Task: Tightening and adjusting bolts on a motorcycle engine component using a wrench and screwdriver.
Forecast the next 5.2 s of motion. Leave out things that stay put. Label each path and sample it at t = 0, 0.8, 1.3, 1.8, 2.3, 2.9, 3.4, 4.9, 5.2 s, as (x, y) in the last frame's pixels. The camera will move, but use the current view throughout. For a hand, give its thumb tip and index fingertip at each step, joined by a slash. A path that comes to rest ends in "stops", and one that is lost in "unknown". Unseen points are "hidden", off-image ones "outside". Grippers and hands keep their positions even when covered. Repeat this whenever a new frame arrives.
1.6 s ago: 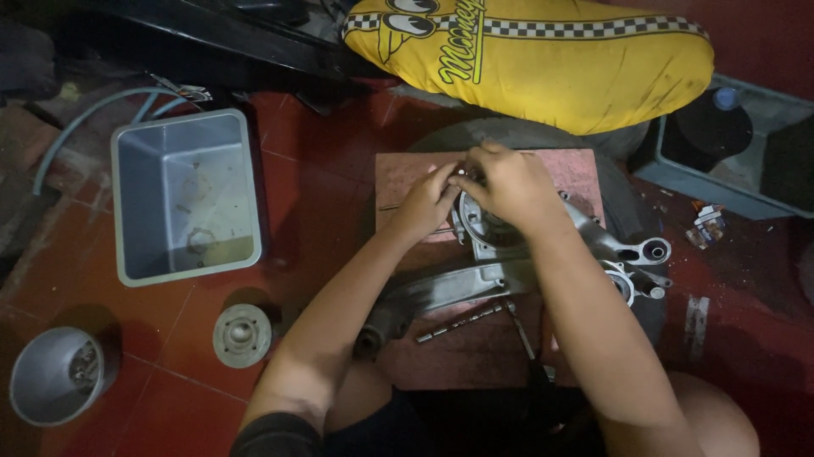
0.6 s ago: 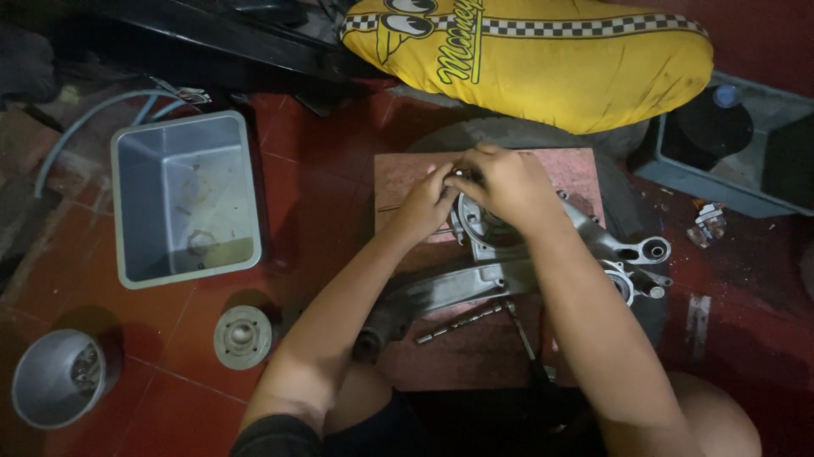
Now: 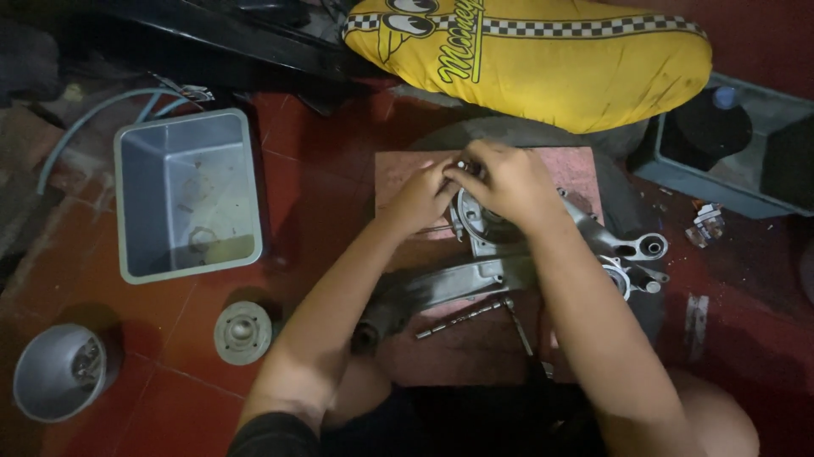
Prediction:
paintbrush with orange handle: (547, 338) (547, 338) (547, 338) (567, 317) (567, 322) (552, 349) (492, 317) (460, 326) (478, 311)
left hand: (457, 185)/(460, 166) (286, 358)/(303, 352) (333, 335)/(332, 331) (281, 334)/(304, 330) (518, 342)/(504, 316) (484, 302)/(480, 293) (428, 323)/(439, 327) (400, 294)/(396, 285) (398, 297)/(399, 286)
right hand: (456, 177)/(471, 167) (546, 318)/(551, 299) (527, 313)/(529, 304) (540, 300)/(547, 286) (540, 292)/(543, 309) (518, 316)/(533, 286) (484, 310)/(481, 293) (440, 298)/(455, 289) (456, 296)/(463, 292)

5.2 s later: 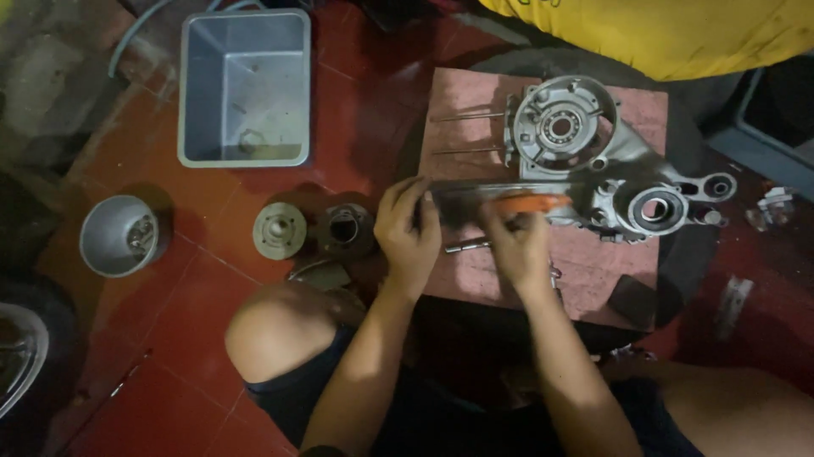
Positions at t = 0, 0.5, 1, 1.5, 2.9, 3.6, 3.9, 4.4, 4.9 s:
paintbrush with orange handle: (513, 204) (519, 206) (518, 202) (541, 212) (549, 214) (543, 216) (549, 224) (545, 221) (548, 214)
left hand: (429, 193)/(431, 182) (430, 193)/(435, 185) (428, 192)/(430, 185) (429, 187)/(429, 180) (459, 202)/(469, 190) (498, 237)/(509, 195) (500, 237)/(508, 194) (497, 238)/(501, 192) (497, 240)/(495, 192)
right hand: (485, 212)/(493, 210) (504, 203)/(516, 199) (516, 201)/(523, 191) (531, 209)/(541, 204) (542, 216)/(544, 203) (532, 223)/(537, 215) (526, 225)/(531, 219) (537, 219)/(540, 209) (544, 224)/(551, 214)

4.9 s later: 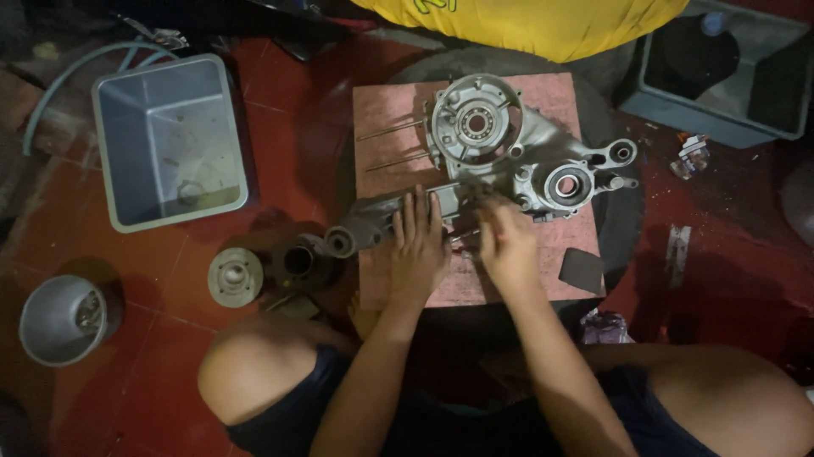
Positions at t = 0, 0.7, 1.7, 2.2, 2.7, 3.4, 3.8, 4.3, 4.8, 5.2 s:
paintbrush with orange handle: (481, 207) (484, 221) (467, 220) (483, 223) (481, 228) (497, 249) (507, 249) (510, 247) (519, 246) (511, 252)
left hand: (446, 241)/(432, 196) (447, 239)/(437, 195) (443, 237)/(435, 189) (442, 237)/(434, 191) (451, 239)/(451, 193) (470, 243)/(471, 202) stops
right hand: (479, 218)/(483, 206) (478, 230)/(479, 209) (459, 229)/(460, 220) (462, 226)/(461, 227) (474, 238)/(475, 224) (494, 260)/(493, 237) (497, 248)/(496, 223) (509, 255)/(511, 233) (513, 251)/(516, 235) (507, 244)/(508, 227)

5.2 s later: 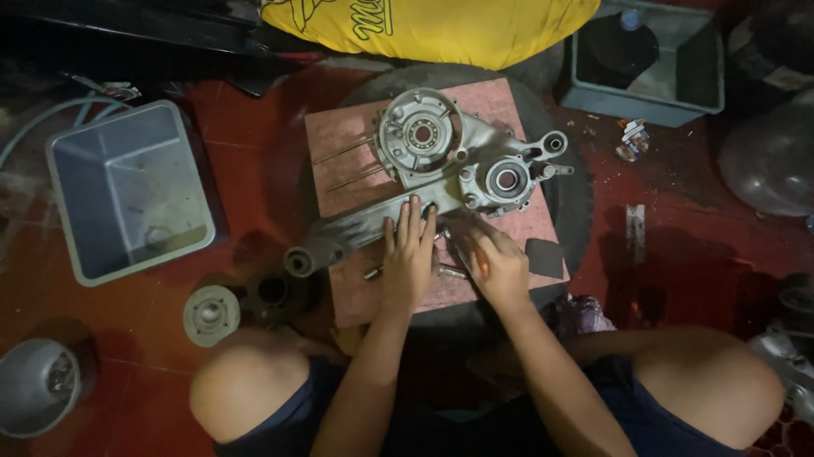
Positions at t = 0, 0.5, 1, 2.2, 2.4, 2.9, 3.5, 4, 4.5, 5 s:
ratchet wrench with black grip: (467, 272) (467, 272) (467, 272) (467, 272) (470, 273) (490, 295) (498, 302) (642, 219) (627, 222) (609, 223)
steel socket extension bar: (378, 270) (378, 270) (378, 270) (396, 254) (398, 255) (431, 255) (446, 239) hidden hidden hidden
paintbrush with orange handle: (476, 251) (470, 255) (502, 241) (512, 233) (521, 245) (543, 255) stops
left hand: (431, 250)/(433, 208) (430, 252)/(431, 207) (432, 250)/(432, 206) (423, 255)/(421, 243) (419, 255)/(419, 241) (447, 251)/(444, 239) (464, 226)/(466, 245) (539, 146)/(541, 155) (506, 167)/(502, 195) (502, 183)/(476, 221)
right hand: (471, 244)/(469, 228) (462, 255)/(466, 239) (490, 240)/(491, 227) (500, 239)/(531, 236) (474, 282)/(499, 262) (470, 325)/(470, 301) (482, 347)/(475, 320) (609, 256)/(621, 208) (575, 259)/(576, 221) (561, 272)/(553, 246)

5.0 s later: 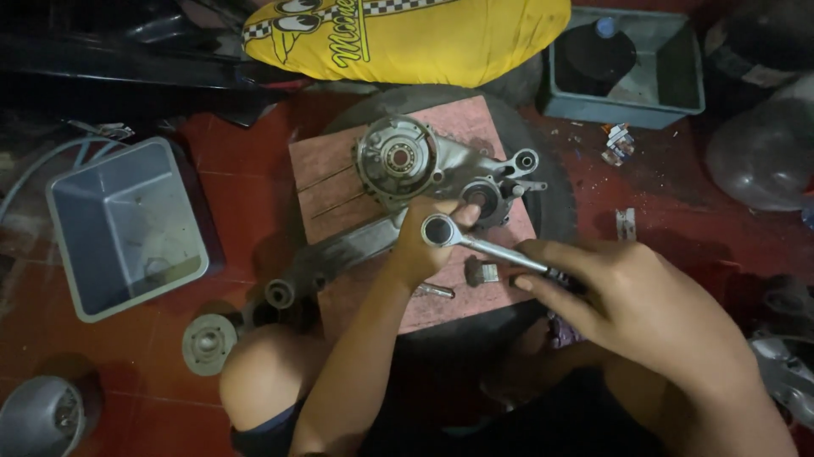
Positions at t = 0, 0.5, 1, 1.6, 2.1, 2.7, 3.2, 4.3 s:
ratchet wrench with black grip: (521, 260) (529, 258) (508, 203) (521, 281) (516, 317) (441, 186) (553, 247) hidden
left hand: (474, 210)/(454, 246) (472, 247)/(468, 218) (493, 252)/(483, 255) (486, 226)/(470, 248) (488, 240)/(469, 266) (486, 236)/(477, 254) (493, 242)/(467, 260) (493, 249)/(487, 263)
right hand: (532, 294)/(525, 268) (531, 284)/(544, 259) (489, 167)/(526, 127) (540, 294)/(577, 274) (525, 359)/(522, 342) (406, 118)/(404, 95) (606, 245)/(618, 242) (374, 249)/(356, 197)

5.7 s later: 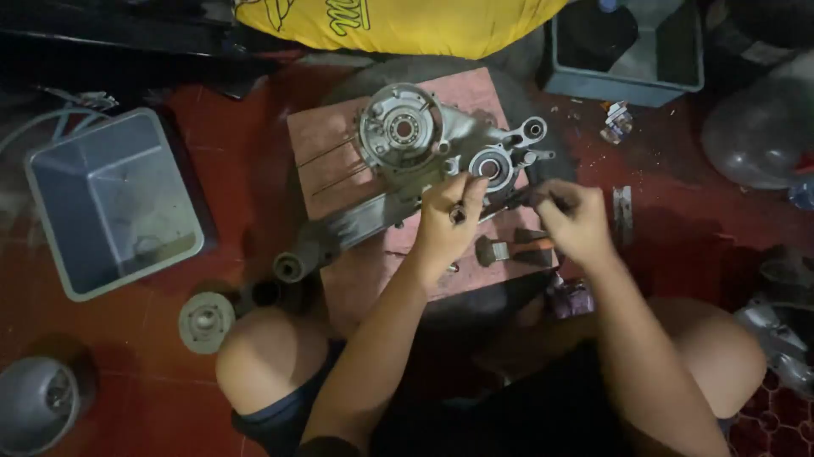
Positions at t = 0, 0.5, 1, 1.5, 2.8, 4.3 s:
ratchet wrench with black grip: (519, 199) (511, 213) (566, 257) (572, 236) (596, 293) (508, 314)
steel socket extension bar: (458, 213) (469, 213) (468, 220) (490, 232) (510, 271) (420, 295)
left hand: (485, 181)/(484, 198) (491, 211)/(468, 169) (503, 231)/(495, 221) (518, 231)/(514, 230) (535, 245)/(523, 248) (459, 278)/(456, 260)
right hand: (540, 200)/(529, 207) (501, 232)/(491, 221) (547, 278)/(542, 256) (547, 233)/(543, 257) (568, 293)/(545, 292) (507, 271)/(495, 310)

